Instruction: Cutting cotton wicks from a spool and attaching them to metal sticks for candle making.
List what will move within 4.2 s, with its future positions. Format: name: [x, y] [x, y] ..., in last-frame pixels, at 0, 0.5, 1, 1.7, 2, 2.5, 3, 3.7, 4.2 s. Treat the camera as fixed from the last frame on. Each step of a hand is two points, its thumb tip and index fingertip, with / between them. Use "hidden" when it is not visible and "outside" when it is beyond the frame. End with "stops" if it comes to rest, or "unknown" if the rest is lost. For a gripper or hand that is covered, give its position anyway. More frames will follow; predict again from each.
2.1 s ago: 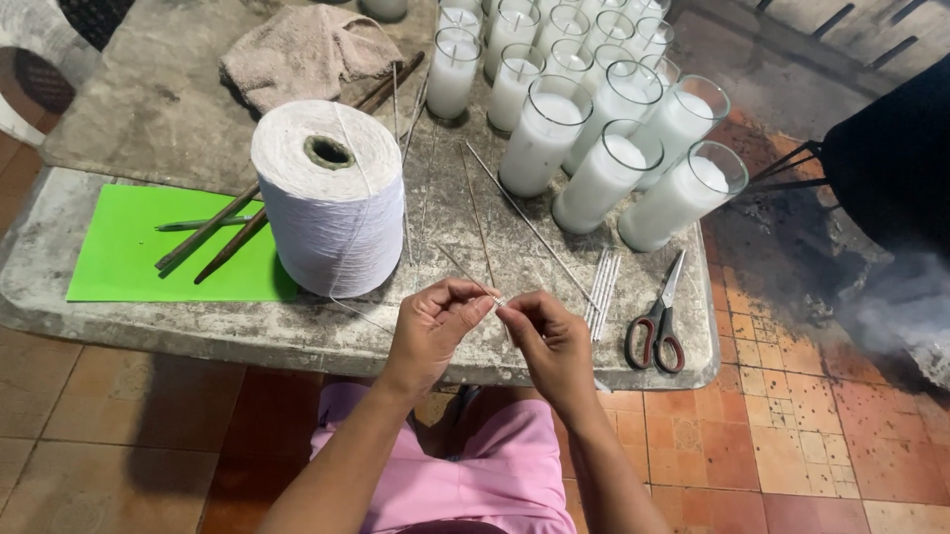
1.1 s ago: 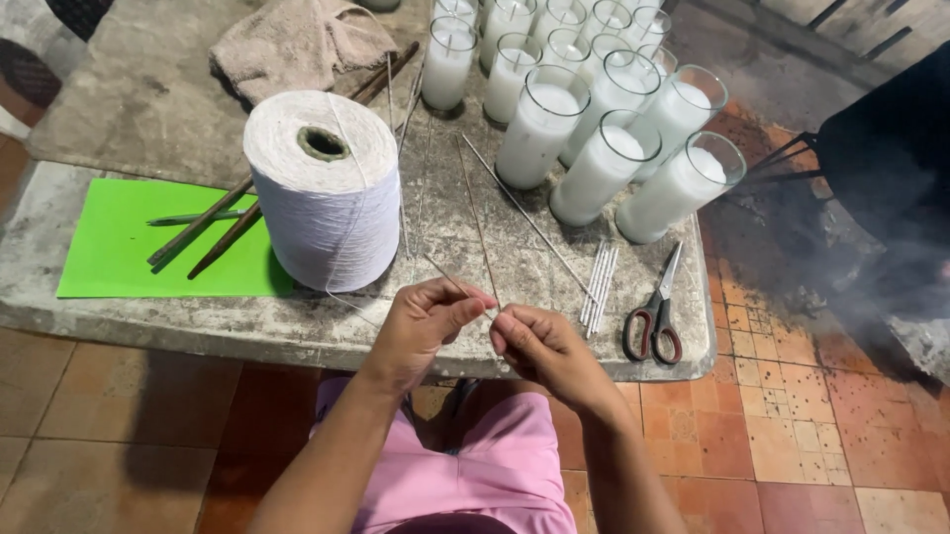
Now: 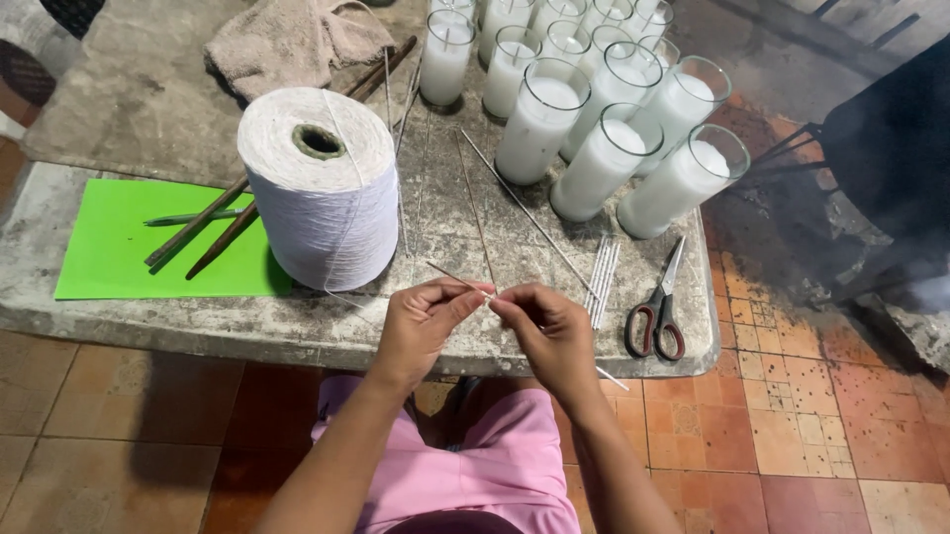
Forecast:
metal stick wrapped in white wick: [525, 322] [521, 329] [519, 334] [518, 336] [522, 343] [524, 344] [556, 344] [548, 333] [563, 341]
strand of white cotton wick: [356, 307] [365, 304] hidden hidden hidden [394, 269] [393, 269] [392, 266] [400, 265]
left hand: [496, 294]/[490, 293] [496, 301]/[489, 291] [479, 301]/[488, 295] [489, 303]/[488, 294] [484, 310]/[485, 289] [489, 309]/[497, 293] [489, 303]/[491, 295] [494, 297]/[493, 287] [486, 298]/[485, 289]
right hand: [489, 306]/[492, 306] [497, 308]/[488, 321] [499, 313]/[489, 339] [495, 316]/[492, 348] [499, 319]/[496, 351] [500, 322]/[499, 355] [504, 305]/[507, 297] [488, 313]/[495, 309] [481, 305]/[488, 301]

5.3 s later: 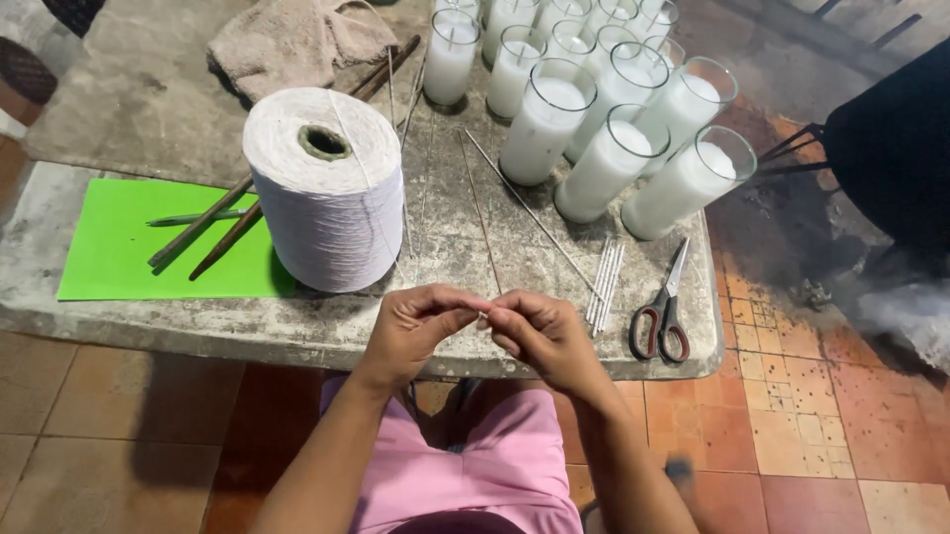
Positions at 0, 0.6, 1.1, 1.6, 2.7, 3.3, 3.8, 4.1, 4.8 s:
metal stick wrapped in white wick: [552, 349] [624, 341] [640, 340] [621, 357] [618, 346] [623, 341] [635, 349] [595, 354] [583, 352]
strand of white cotton wick: [398, 267] [400, 269] [413, 292] [398, 292] [411, 280] [411, 290] [401, 279] [406, 294] [404, 284]
left hand: [484, 309]/[488, 298] [494, 321]/[493, 326] [519, 372]/[529, 370] [500, 349]/[503, 347] [501, 347]/[510, 326] [505, 374]/[510, 369] [514, 336]/[512, 340] [512, 340]/[518, 327] [490, 305]/[489, 311]
right hand: [493, 314]/[480, 324] [528, 351]/[521, 354] [545, 341]/[538, 350] [536, 358]/[527, 369] [537, 361]/[526, 368] [542, 333]/[531, 335] [518, 365]/[527, 373] [517, 329]/[517, 326] [493, 307]/[496, 297]

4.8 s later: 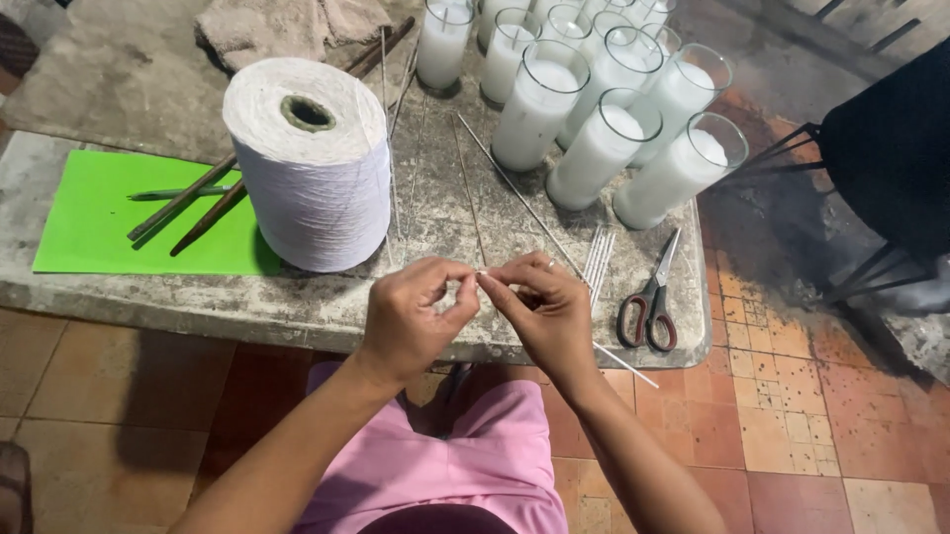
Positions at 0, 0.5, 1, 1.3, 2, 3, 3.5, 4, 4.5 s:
scissors with red and black handles: [655, 292] [655, 292] [655, 292] [655, 292] [655, 292] [610, 397] [631, 424] [673, 356] [631, 320]
metal stick wrapped in white wick: [567, 326] [536, 357] [533, 347] [545, 339] [669, 346] [721, 360] [760, 362] [723, 371] [711, 366]
strand of white cotton wick: [390, 255] [407, 251] [425, 238] [430, 223] [555, 210] [584, 266] [563, 288] [539, 311] [520, 312]
left hand: [475, 278]/[475, 284] [488, 309]/[495, 318] [508, 320]/[510, 333] [527, 318]/[523, 314] [653, 290]/[657, 279] [605, 441]/[631, 376] [639, 463]/[647, 437] [661, 406]/[692, 363] [598, 369]/[609, 292]
right hand: [479, 281]/[483, 271] [508, 277]/[494, 273] [493, 281]/[488, 277] [525, 274]/[523, 270] [671, 286]/[670, 277] [735, 314]/[738, 307] [781, 311]/[783, 304] [735, 323]/[734, 325] [706, 317]/[705, 317]

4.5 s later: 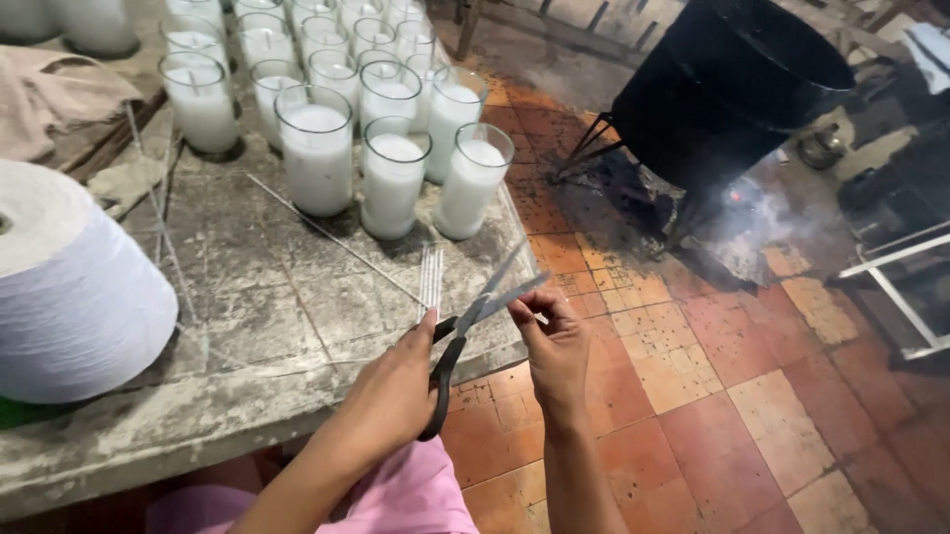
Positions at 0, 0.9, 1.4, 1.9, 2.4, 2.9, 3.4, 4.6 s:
scissors with red and black handles: [465, 326] [386, 358] [257, 364] [303, 342] [510, 284] [506, 313] [514, 313] [516, 315]
metal stick wrapped in white wick: [546, 344] [502, 373] [353, 264] stops
bare thin metal stick: [294, 289] [294, 289] [294, 289] [294, 289] [294, 289] [294, 289] [294, 289] [272, 246]
strand of white cotton wick: [297, 365] [201, 388] [151, 399] [151, 399] [339, 384] [279, 377] [279, 383] [286, 413]
left hand: [440, 386]/[431, 307] [375, 400]/[387, 372] [296, 385]/[295, 375] [336, 362]/[332, 346] [322, 367]/[313, 338] [496, 387]/[470, 317] [379, 342]/[399, 362] [249, 348]/[255, 341]
right hand: [513, 303]/[514, 303] [415, 333]/[411, 337] [276, 233]/[269, 227] [287, 263]/[275, 263] [497, 293]/[508, 275] [495, 317]/[488, 295] [502, 311]/[500, 293] [352, 318]/[357, 307]

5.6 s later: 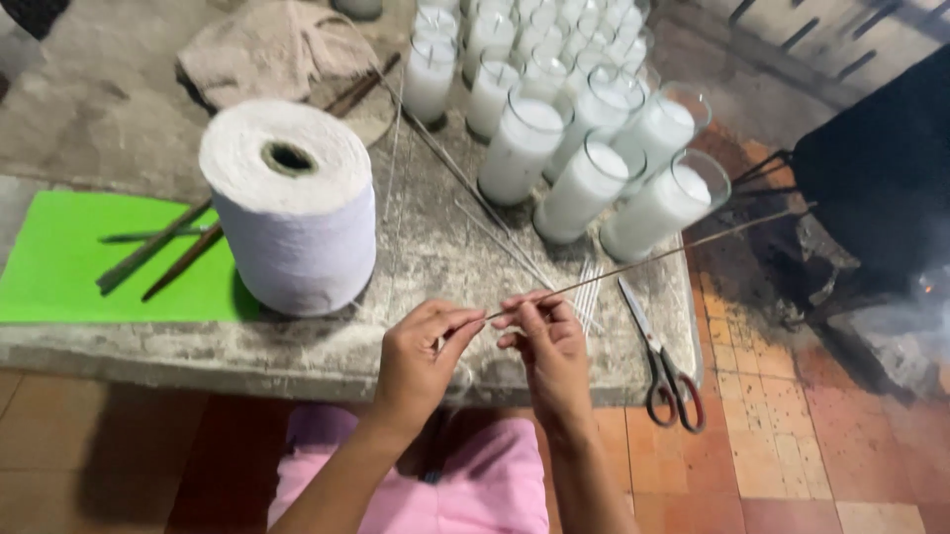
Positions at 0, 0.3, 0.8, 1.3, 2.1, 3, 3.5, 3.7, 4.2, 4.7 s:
bare thin metal stick: [646, 263] [618, 234] [567, 181] [551, 142] [582, 231] [622, 368] [641, 379] [591, 316] [669, 410] [670, 406]
long wick-wrapped metal stick: [453, 168] [443, 147] [411, 128] [398, 113] [387, 219] [387, 219] [387, 219] [387, 219] [387, 240] [394, 248]
strand of white cotton wick: [445, 349] [463, 377] [376, 300] [361, 290] [449, 377] [432, 349] [460, 392] [449, 395] [378, 340] [397, 342]
left hand: [483, 321]/[487, 312] [464, 305]/[468, 303] [478, 291]/[485, 289] [459, 285]/[469, 282] [458, 341]/[458, 341] [455, 384]/[454, 374] [462, 379]/[465, 372] [414, 350]/[419, 349] [469, 389]/[465, 391] [493, 393]/[491, 392]
right hand: [526, 303]/[523, 298] [504, 231]/[508, 217] [461, 209]/[468, 207] [404, 182]/[410, 176] [491, 375]/[488, 371] [472, 383]/[467, 371] [484, 388]/[480, 376] [468, 405]/[473, 408] [407, 259]/[417, 265] [417, 287]/[417, 250]

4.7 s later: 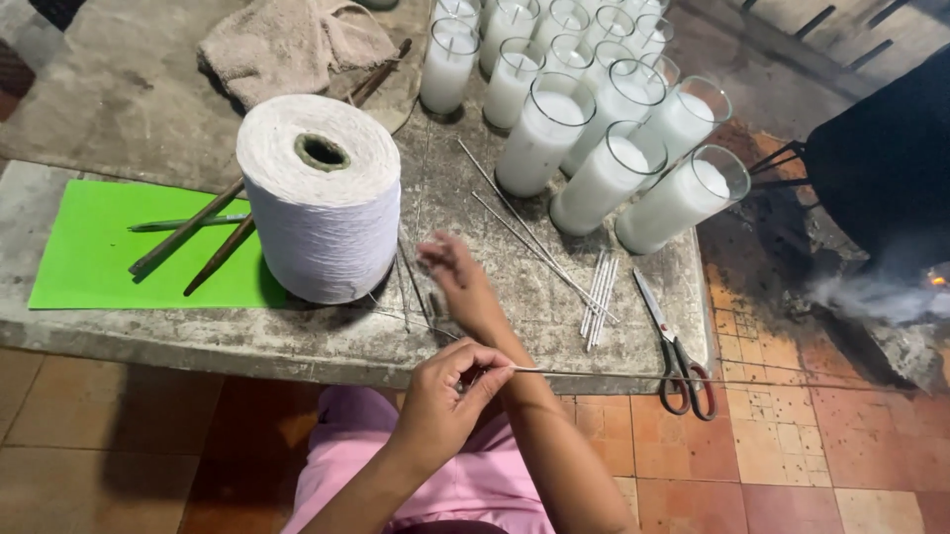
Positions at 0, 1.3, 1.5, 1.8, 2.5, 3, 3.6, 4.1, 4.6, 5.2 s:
bare thin metal stick: [690, 380] [663, 371] [677, 377] [677, 376] [671, 372] [672, 375] [668, 374] [665, 362] [662, 357] [668, 349]
strand of white cotton wick: [416, 323] [471, 372] [426, 315] [424, 314] [421, 315] [418, 316] [412, 317] [451, 336] [403, 313] [417, 342]
left hand: [510, 372]/[508, 372] [438, 322]/[460, 311] [533, 362]/[542, 353] [524, 362]/[528, 353] [514, 361]/[526, 357] [521, 359]/[526, 364] [501, 349]/[508, 361] [513, 387]/[506, 389] [501, 343]/[501, 345] [518, 378]/[511, 382]
right hand: [432, 271]/[432, 235] [565, 357]/[554, 349] [556, 366]/[547, 359] [560, 367]/[551, 360] [552, 370]/[536, 368] [551, 374]/[533, 374] [537, 367]/[525, 367] [526, 355]/[523, 354] stops

